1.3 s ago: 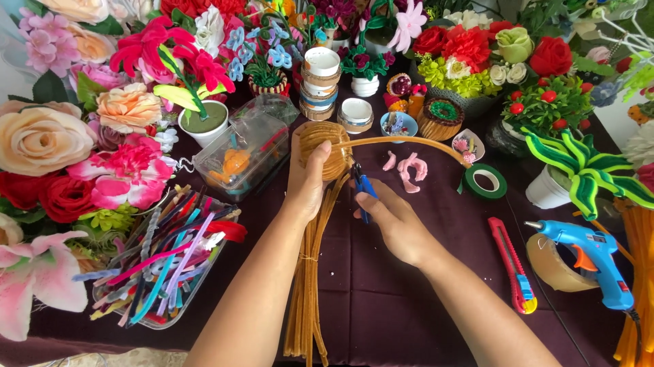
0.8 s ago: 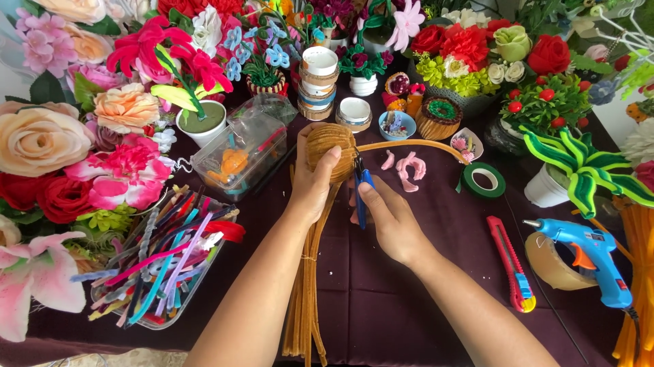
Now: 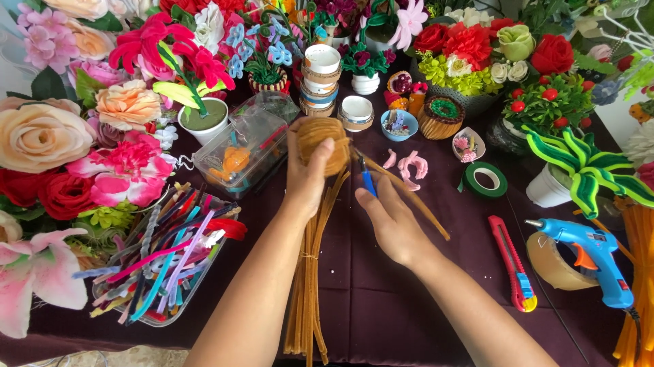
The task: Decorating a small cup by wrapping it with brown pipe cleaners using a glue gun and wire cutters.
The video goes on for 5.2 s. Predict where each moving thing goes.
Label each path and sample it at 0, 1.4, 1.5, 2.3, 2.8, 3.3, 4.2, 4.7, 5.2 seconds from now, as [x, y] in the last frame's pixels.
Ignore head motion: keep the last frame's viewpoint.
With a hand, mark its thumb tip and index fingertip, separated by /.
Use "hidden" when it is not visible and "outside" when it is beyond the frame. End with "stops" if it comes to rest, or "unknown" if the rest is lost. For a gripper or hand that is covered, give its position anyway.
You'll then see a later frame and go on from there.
small cup wrapped in brown pipe cleaners: [323, 145] [340, 152] [340, 152] [339, 149] [342, 153] [341, 157] [330, 140] [345, 155] [350, 161]
blue-handled wire cutters: [367, 180] [354, 224] stops
single brown pipe cleaner: [406, 192] [406, 192] [406, 192] [406, 192] [406, 192] [406, 192] [396, 166] [373, 150] [370, 153]
left hand: [332, 139]/[313, 118] [354, 157]/[340, 127] [353, 157]/[338, 128] [359, 159]/[333, 123] [359, 162]/[340, 127] [357, 161]/[344, 131] [354, 152]/[323, 113] [358, 154]/[347, 121] [350, 168]/[355, 131]
right hand: [360, 190]/[361, 183] [355, 150]/[350, 154] [360, 151]/[359, 152] [353, 157]/[357, 155] [353, 162]/[354, 164] [353, 161]/[354, 161] [389, 142]/[385, 137] [365, 158]/[370, 138] [357, 168]/[365, 143]

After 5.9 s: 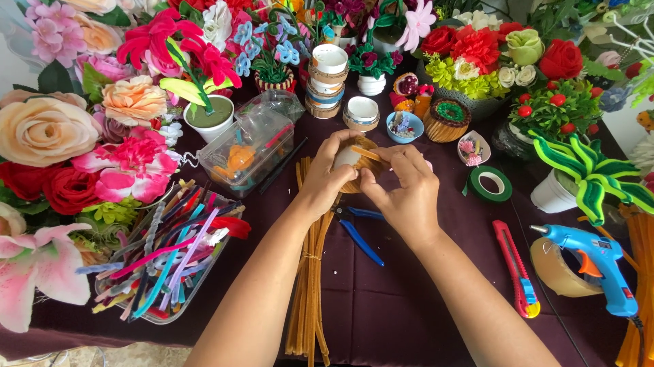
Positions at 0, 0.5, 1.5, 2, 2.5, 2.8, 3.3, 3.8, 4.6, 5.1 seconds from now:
small cup wrapped in brown pipe cleaners: [357, 163] [348, 152] [348, 150] [353, 155] [357, 158] [341, 147] [350, 150] stops
single brown pipe cleaner: [374, 156] hidden hidden [403, 202] [398, 212] hidden hidden hidden [449, 196] [444, 181]
left hand: [356, 175]/[360, 135] [354, 161]/[347, 126] [366, 156]/[347, 121] [375, 171]/[360, 129] [378, 181]/[362, 131] [366, 155]/[351, 124] [344, 137]/[347, 123] [347, 147]/[358, 134] [348, 149]/[359, 137] [353, 147]/[349, 130]
right hand: [363, 168]/[374, 156] [383, 158]/[372, 148] [368, 165]/[361, 162] [362, 157]/[358, 153] [368, 173]/[374, 170] [354, 170]/[367, 150] [372, 167]/[368, 167] [373, 171]/[366, 170] [378, 168]/[367, 169] [363, 171]/[368, 166]

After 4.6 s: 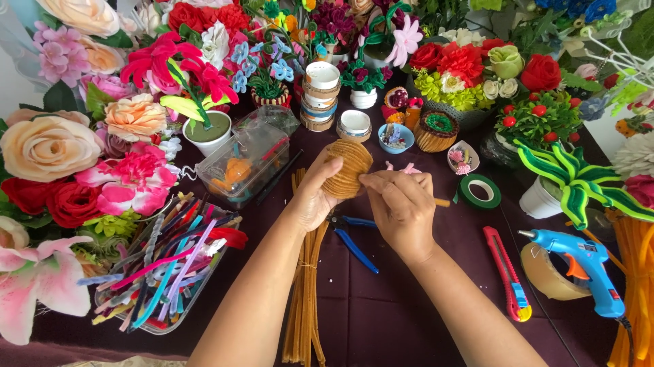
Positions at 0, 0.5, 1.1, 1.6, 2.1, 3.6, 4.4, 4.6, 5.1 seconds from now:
small cup wrapped in brown pipe cleaners: [346, 168] [345, 164] [347, 164] [347, 164] [346, 163] [316, 155] [323, 159] [324, 160] [308, 150]
blue-handled wire cutters: [354, 232] [354, 232] [354, 232] [354, 232] [354, 232] [371, 189] [360, 192] [360, 193] [357, 209]
single brown pipe cleaner: [437, 202] [433, 188] [428, 173] [426, 171] [432, 193] [371, 122] [386, 132] [388, 134] [361, 184]
left hand: [341, 159]/[352, 148] [346, 157]/[342, 141] [351, 159]/[342, 140] [352, 159]/[343, 140] [345, 156]/[345, 141] [326, 148]/[305, 130] [342, 163]/[318, 135] [343, 163]/[320, 136] [316, 147]/[294, 127]
right hand: [370, 176]/[360, 178] [356, 179]/[361, 175] [357, 181]/[365, 174] [356, 181]/[365, 175] [370, 174]/[363, 172] [361, 198]/[360, 195] [353, 190]/[351, 214] [354, 189]/[352, 215] [346, 222]/[369, 202]

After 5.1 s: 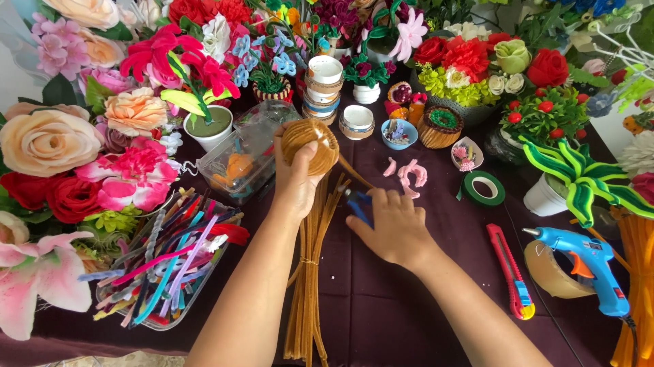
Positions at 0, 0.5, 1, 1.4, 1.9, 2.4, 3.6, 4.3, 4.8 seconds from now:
small cup wrapped in brown pipe cleaners: [310, 146] [342, 159] [353, 168] [352, 163] [350, 163] [354, 163] [351, 158] [351, 162] [349, 164]
blue-handled wire cutters: [360, 206] [356, 229] stops
left hand: [318, 143]/[296, 123] [355, 169]/[337, 134] [356, 169]/[350, 140] [372, 177]/[348, 140] [372, 172]/[347, 140] [377, 176]/[350, 141] [362, 176]/[351, 130] [364, 199]/[353, 133] [361, 201]/[355, 138]
right hand: [348, 218]/[371, 198] [379, 169]/[373, 167] [374, 173]/[367, 177] [378, 170]/[375, 172] [371, 173]/[371, 170] [371, 179]/[374, 173] [366, 180]/[366, 178] [363, 183]/[376, 170] [358, 185]/[371, 176]

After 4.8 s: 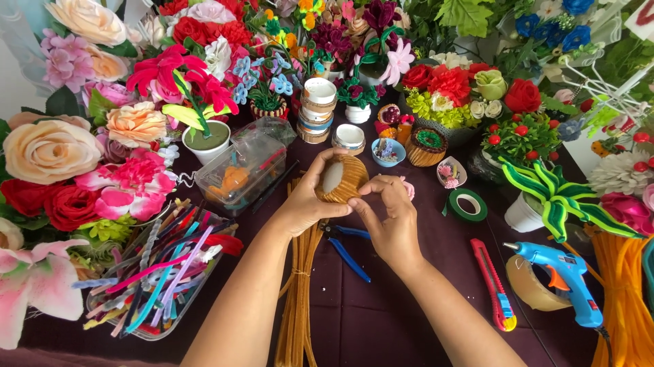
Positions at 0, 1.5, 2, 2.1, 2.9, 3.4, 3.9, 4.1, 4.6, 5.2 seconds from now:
small cup wrapped in brown pipe cleaners: [342, 179] [346, 189] [347, 190] [347, 190] [352, 188] [351, 190] [352, 188] [349, 184] [356, 171] [357, 170]
left hand: [353, 214]/[348, 155] [345, 185]/[346, 164] [339, 177]/[347, 167] [340, 179]/[347, 167] [349, 195]/[344, 175] [358, 201]/[345, 181] [358, 206]/[348, 183] [357, 188]/[342, 174] [349, 173]/[341, 157] [353, 173]/[344, 159]
right hand: [350, 199]/[363, 191] [343, 213]/[363, 172] [354, 202]/[363, 170] [354, 202]/[363, 171] [364, 199]/[366, 175] [365, 199]/[364, 187] [372, 201]/[367, 193] [371, 189]/[373, 171] [364, 191]/[375, 180] [367, 189]/[378, 181]

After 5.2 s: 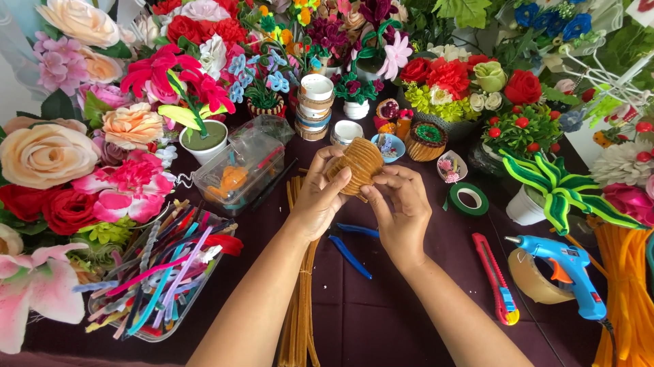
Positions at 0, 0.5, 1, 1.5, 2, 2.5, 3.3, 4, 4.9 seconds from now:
left hand: [351, 170]/[342, 157] [349, 169]/[342, 159] [346, 169]/[338, 158] [347, 170]/[339, 159] [347, 168]/[340, 161] [343, 165]/[338, 157] [348, 173]/[343, 165] [345, 169]/[351, 160] [356, 178]/[360, 164]

